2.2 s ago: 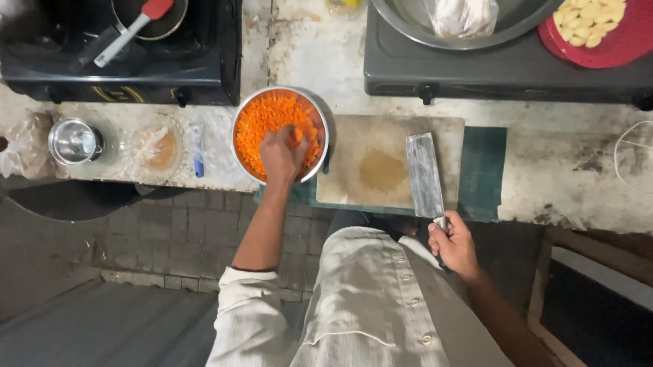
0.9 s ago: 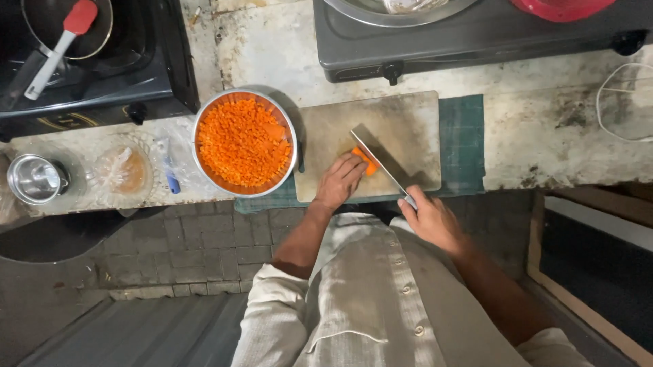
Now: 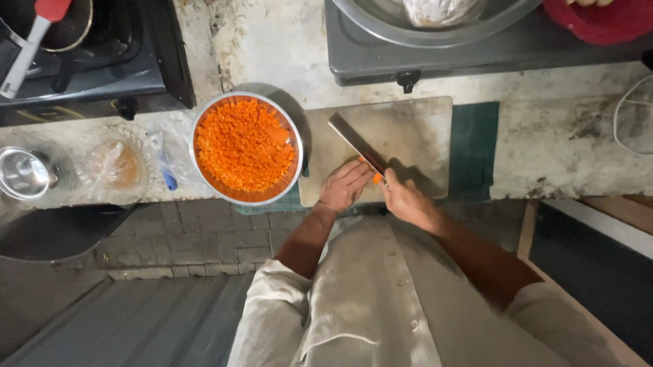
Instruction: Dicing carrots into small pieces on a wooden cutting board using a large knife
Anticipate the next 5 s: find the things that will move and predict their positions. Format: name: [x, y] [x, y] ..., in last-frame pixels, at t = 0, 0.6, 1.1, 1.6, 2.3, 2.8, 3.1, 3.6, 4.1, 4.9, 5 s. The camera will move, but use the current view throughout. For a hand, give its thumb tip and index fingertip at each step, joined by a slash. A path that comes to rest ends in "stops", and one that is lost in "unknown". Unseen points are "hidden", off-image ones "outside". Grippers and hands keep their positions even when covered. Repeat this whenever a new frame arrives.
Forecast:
large steel cleaver with black handle: [363, 152] [382, 181] [380, 181] [363, 157] [388, 189] [370, 172] [366, 159] [388, 187] [384, 186] [373, 166] [381, 168]
right hand: [381, 187]/[388, 174] [404, 216]/[409, 208] [402, 219]/[407, 209] [383, 189]/[389, 173] [411, 226]/[415, 220] [390, 203]/[399, 197] [385, 187]/[393, 179] [408, 221]/[417, 220] [403, 223]/[412, 221] [391, 198]/[398, 186] [396, 199]/[403, 186]

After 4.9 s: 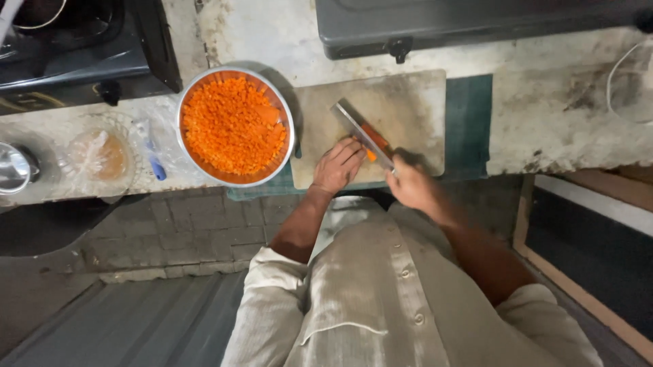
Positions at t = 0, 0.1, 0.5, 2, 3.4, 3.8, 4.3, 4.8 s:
large steel cleaver with black handle: [368, 141] [376, 142] [409, 151] [460, 109] stops
chunk of orange carrot: [368, 149] [367, 150] [373, 148] [351, 158] [351, 158] [350, 157] [353, 159] [359, 157]
flat orange carrot slices: hidden hidden hidden [400, 125] [370, 136] [370, 136] [369, 152] [386, 173]
left hand: [363, 157]/[366, 151] [363, 156]/[367, 152] [380, 166]/[356, 132] [362, 171]/[342, 136] [362, 171]/[340, 135] [362, 170]/[339, 135] [363, 168]/[347, 135] [364, 166]/[354, 130]
right hand: [387, 174]/[394, 163] [393, 175]/[399, 162] [419, 188]/[423, 196] [397, 139]/[407, 119] [364, 159]/[359, 154] [363, 161]/[359, 156] [374, 156]/[377, 140] [372, 161]/[365, 154]

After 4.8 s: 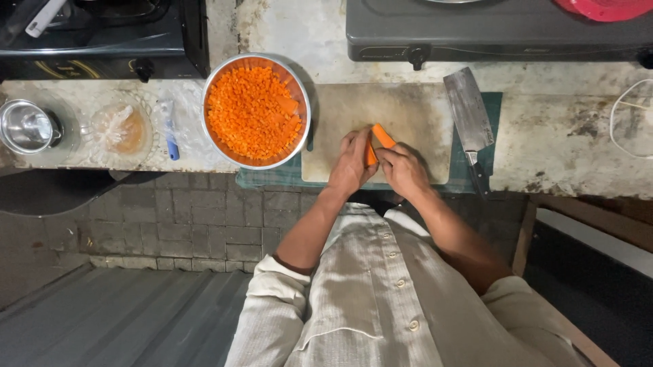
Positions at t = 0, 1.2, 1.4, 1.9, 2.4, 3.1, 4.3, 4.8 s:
large steel cleaver with black handle: [470, 121] [470, 121] [470, 121] [470, 121] [470, 121] [470, 121] [395, 153] [395, 150]
flat orange carrot slices: [384, 136] [384, 136] [384, 136] [384, 136] [417, 129] stops
left hand: [374, 164]/[369, 126] [387, 162]/[372, 123] [382, 161]/[365, 121] [381, 158]/[358, 117] [382, 158]/[363, 119] [384, 159]/[371, 120] [371, 155]/[378, 148] [370, 156]/[377, 149]
right hand: [382, 161]/[376, 153] [392, 156]/[394, 144] [386, 162]/[385, 145] [375, 160]/[385, 143] [407, 144]/[420, 132] [433, 156]/[442, 142] [412, 195]/[415, 181] [415, 194]/[416, 186]

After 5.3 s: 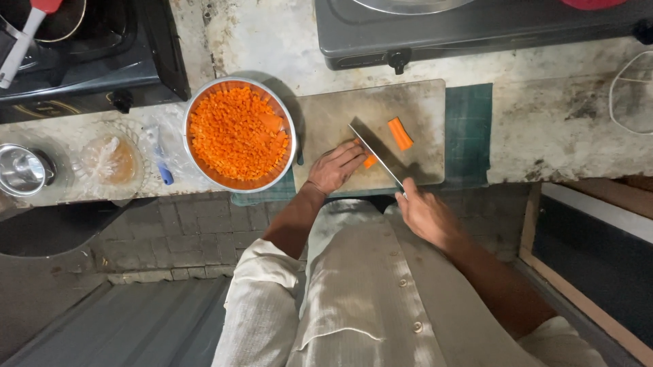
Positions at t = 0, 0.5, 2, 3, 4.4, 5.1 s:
large steel cleaver with black handle: [380, 158] [367, 137] [374, 155] [372, 152] [399, 155] [388, 161]
left hand: [359, 165]/[366, 157] [356, 166]/[366, 156] [359, 165]/[364, 157] [361, 163]/[363, 157] [365, 159]/[374, 142] [368, 174]/[338, 148]
right hand: [401, 198]/[405, 197] [386, 175]/[393, 160] [393, 193]/[400, 187] [391, 190]/[399, 182] [406, 196]/[414, 196] [397, 200]/[404, 194]

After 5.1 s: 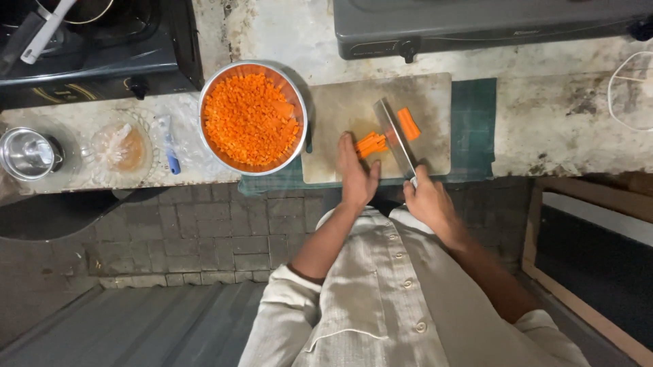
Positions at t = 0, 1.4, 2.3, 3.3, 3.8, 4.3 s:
large steel cleaver with black handle: [398, 146] [390, 142] [376, 124] [368, 115] [377, 129] [369, 118]
left hand: [378, 161]/[349, 134] [383, 151]/[380, 148] stops
right hand: [406, 184]/[413, 180] [403, 182]/[410, 171] [392, 161]/[400, 152] [387, 151]/[393, 143] [396, 167]/[403, 163] [390, 152]/[398, 131]

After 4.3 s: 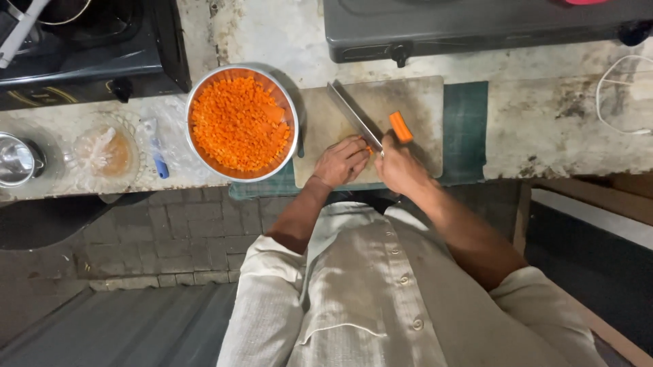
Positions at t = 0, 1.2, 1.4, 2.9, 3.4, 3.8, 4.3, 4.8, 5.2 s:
large steel cleaver with black handle: [359, 121] [355, 119] [360, 128] [360, 139] [348, 121] [354, 135] [351, 133] [343, 123] [344, 126]
chunk of orange carrot: [367, 148] [361, 147] [361, 147] [358, 151] [357, 152] [352, 150] stops
left hand: [369, 157]/[370, 153] [363, 159]/[362, 157] [362, 158]/[362, 156] [359, 162]/[359, 159] [360, 164]/[360, 161] [354, 161]/[354, 157] stops
right hand: [381, 156]/[389, 135] [377, 155]/[383, 145] [380, 167]/[385, 157] [377, 176]/[384, 170] [368, 158]/[374, 150] [373, 170]/[380, 164] [373, 171]/[378, 164] [364, 156]/[371, 147] [363, 158]/[371, 145]

